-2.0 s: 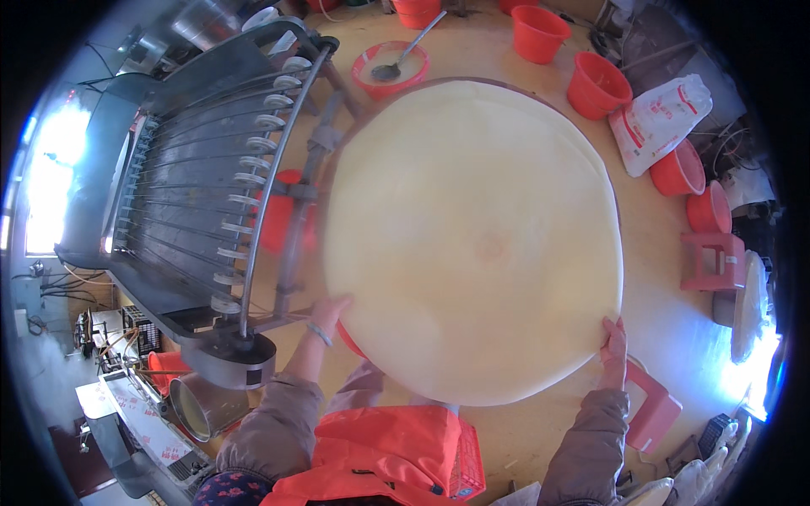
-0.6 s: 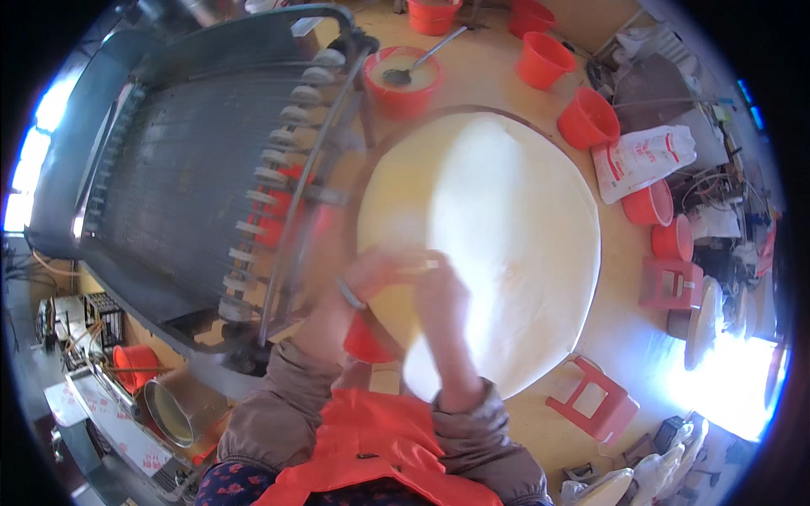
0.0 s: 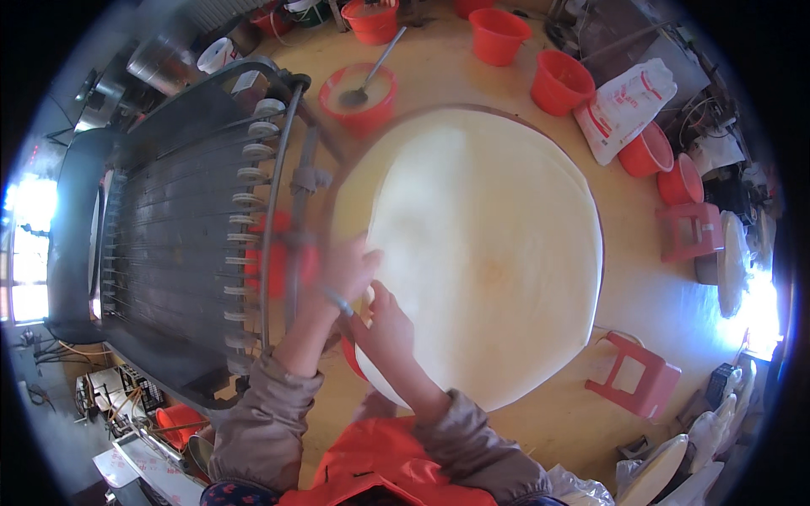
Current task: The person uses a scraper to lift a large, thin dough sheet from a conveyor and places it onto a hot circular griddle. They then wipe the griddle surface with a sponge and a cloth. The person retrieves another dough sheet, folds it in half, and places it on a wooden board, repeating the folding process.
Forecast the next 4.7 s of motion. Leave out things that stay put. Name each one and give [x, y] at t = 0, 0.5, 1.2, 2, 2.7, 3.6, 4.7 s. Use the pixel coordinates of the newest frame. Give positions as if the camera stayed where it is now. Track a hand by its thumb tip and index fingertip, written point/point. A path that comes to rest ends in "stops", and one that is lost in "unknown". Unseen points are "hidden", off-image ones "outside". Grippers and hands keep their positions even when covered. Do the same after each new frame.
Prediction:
large round pale dough sheet: [478, 257] [471, 245] [473, 246] [490, 254] [469, 254] [463, 260] [462, 250]
left hand: [372, 252]/[370, 242] [354, 205]/[353, 195] [354, 209]/[351, 191] [374, 300]/[364, 275] [392, 406]/[386, 394] [404, 340]/[391, 338] [412, 340]/[395, 328]
right hand: [358, 311]/[373, 284] [499, 308]/[514, 297] [523, 329]/[543, 316] [533, 347]/[556, 333] [522, 374]/[533, 357] [471, 378]/[479, 354] [459, 376]/[467, 352]

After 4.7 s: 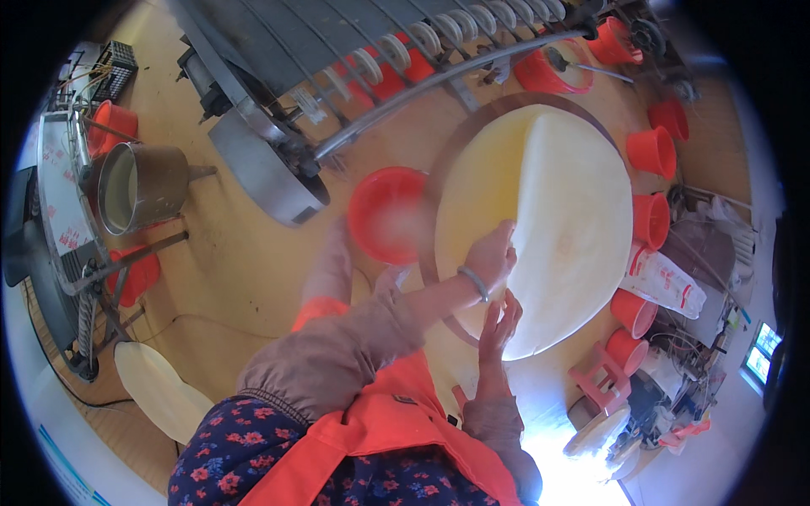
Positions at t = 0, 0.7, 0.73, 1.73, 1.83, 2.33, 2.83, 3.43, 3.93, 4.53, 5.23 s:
large round pale dough sheet: [563, 230] [535, 228] [535, 227] [543, 225] [540, 228] [545, 233] [550, 255] [556, 266] [551, 261] [548, 263] [555, 266]
left hand: [507, 246]/[505, 226] [450, 215]/[437, 203] [449, 216]/[437, 203] [474, 231]/[466, 219] [475, 237]/[466, 228] [482, 244]/[474, 238] [460, 222]/[463, 211] [436, 206]/[435, 205] [424, 206]/[424, 204] [426, 210]/[424, 210] [439, 219]/[435, 217]
right hand: [491, 302]/[507, 291] [451, 305]/[477, 282] [450, 305]/[477, 282] [455, 313]/[468, 315] [468, 324]/[453, 325] [483, 342]/[461, 323] [515, 344]/[513, 333] [526, 353]/[526, 347] [521, 348]/[522, 344] [520, 354]/[513, 345] [537, 347]/[534, 345]

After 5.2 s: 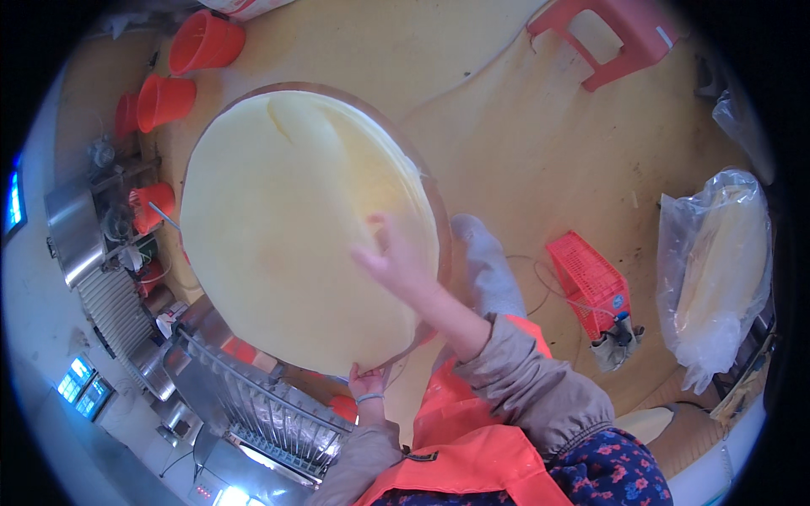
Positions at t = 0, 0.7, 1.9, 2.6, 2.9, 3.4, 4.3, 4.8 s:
large round pale dough sheet: [297, 234] [307, 235] [261, 239] [257, 241] [261, 247] [267, 270] stops
left hand: [353, 362]/[356, 357] [354, 361]/[359, 356] [280, 226]/[271, 207] [380, 159]/[389, 154] [353, 173]/[353, 176] [322, 194]/[321, 196] [343, 176]/[345, 177] [328, 184]/[331, 189]
right hand: [373, 242]/[382, 223] [416, 199]/[420, 201] [343, 264]/[337, 258] [340, 267]/[338, 261] [347, 263]/[339, 248] [421, 214]/[431, 195] [406, 228]/[402, 217] [416, 204]/[423, 187]

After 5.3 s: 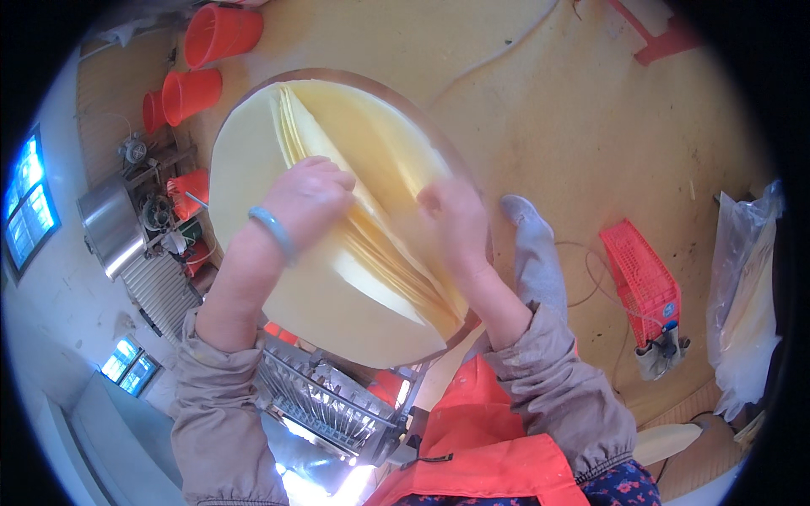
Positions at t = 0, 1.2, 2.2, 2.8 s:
large round pale dough sheet: [304, 263] [328, 233] [328, 233] hidden
left hand: [334, 208]/[338, 205] [455, 412]/[453, 404] [489, 456]/[487, 451] [491, 457]/[493, 452]
right hand: [426, 205]/[429, 204] [436, 267]/[418, 237] [372, 470]/[362, 465] [375, 485]/[377, 487]

